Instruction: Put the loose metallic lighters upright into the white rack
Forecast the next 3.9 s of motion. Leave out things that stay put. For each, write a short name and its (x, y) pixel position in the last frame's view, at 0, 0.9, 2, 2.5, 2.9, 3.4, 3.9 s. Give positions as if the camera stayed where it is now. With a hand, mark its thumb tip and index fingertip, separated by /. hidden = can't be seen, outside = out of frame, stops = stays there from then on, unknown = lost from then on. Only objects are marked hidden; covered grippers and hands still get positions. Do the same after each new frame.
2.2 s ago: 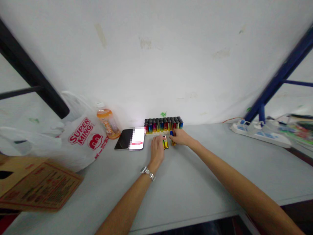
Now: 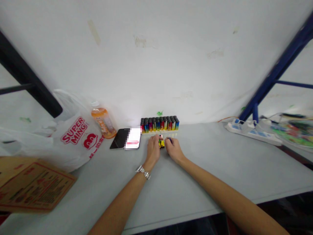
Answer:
blue and yellow metallic lighter: (170, 140) (170, 136) (154, 128) stops
gold metallic lighter: (162, 142) (162, 142) (162, 142) (162, 142) (162, 142) (164, 141) (170, 139)
left hand: (156, 136)/(162, 140) (158, 144)/(161, 141) (158, 146)/(158, 141) (158, 146)/(157, 141) (154, 146)/(157, 142) (153, 145)/(157, 142) (155, 144)/(159, 142)
right hand: (165, 138)/(166, 146) (167, 132)/(168, 133) (154, 125)/(154, 125) (154, 125)/(153, 125) (160, 135)/(161, 130) (162, 139)/(165, 140) (167, 134)/(167, 137)

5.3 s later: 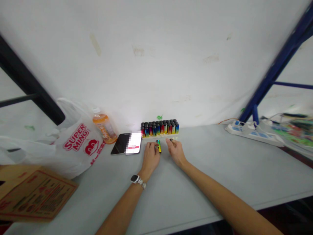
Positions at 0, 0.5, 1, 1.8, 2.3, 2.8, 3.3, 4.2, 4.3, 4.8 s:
gold metallic lighter: (173, 142) (171, 141) (166, 140) (167, 128) stops
green and yellow metallic lighter: (159, 147) (159, 147) (159, 147) (159, 147) (159, 147) (159, 147) (161, 146) (166, 142) (168, 143) (169, 143)
right hand: (167, 140)/(170, 149) (168, 142)/(170, 150) (164, 141)/(163, 141) (166, 129)/(165, 127) (164, 128)/(161, 126) (168, 131)/(164, 124) (159, 143)/(164, 146) (163, 140)/(165, 148) (162, 141)/(166, 150) (165, 142)/(166, 150)

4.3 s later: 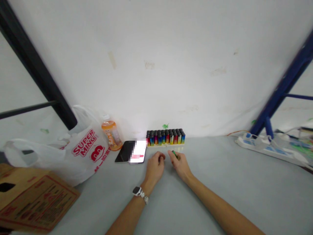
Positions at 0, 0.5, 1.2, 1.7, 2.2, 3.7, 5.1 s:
green and yellow metallic lighter: (174, 153) (175, 153) (176, 155) (176, 154) (173, 154) (164, 139) (164, 141)
right hand: (169, 152)/(172, 162) (171, 153)/(173, 161) (171, 153)/(173, 162) (170, 152)/(170, 159) (167, 154)/(167, 154) (165, 136)/(165, 140) (171, 161)/(169, 161)

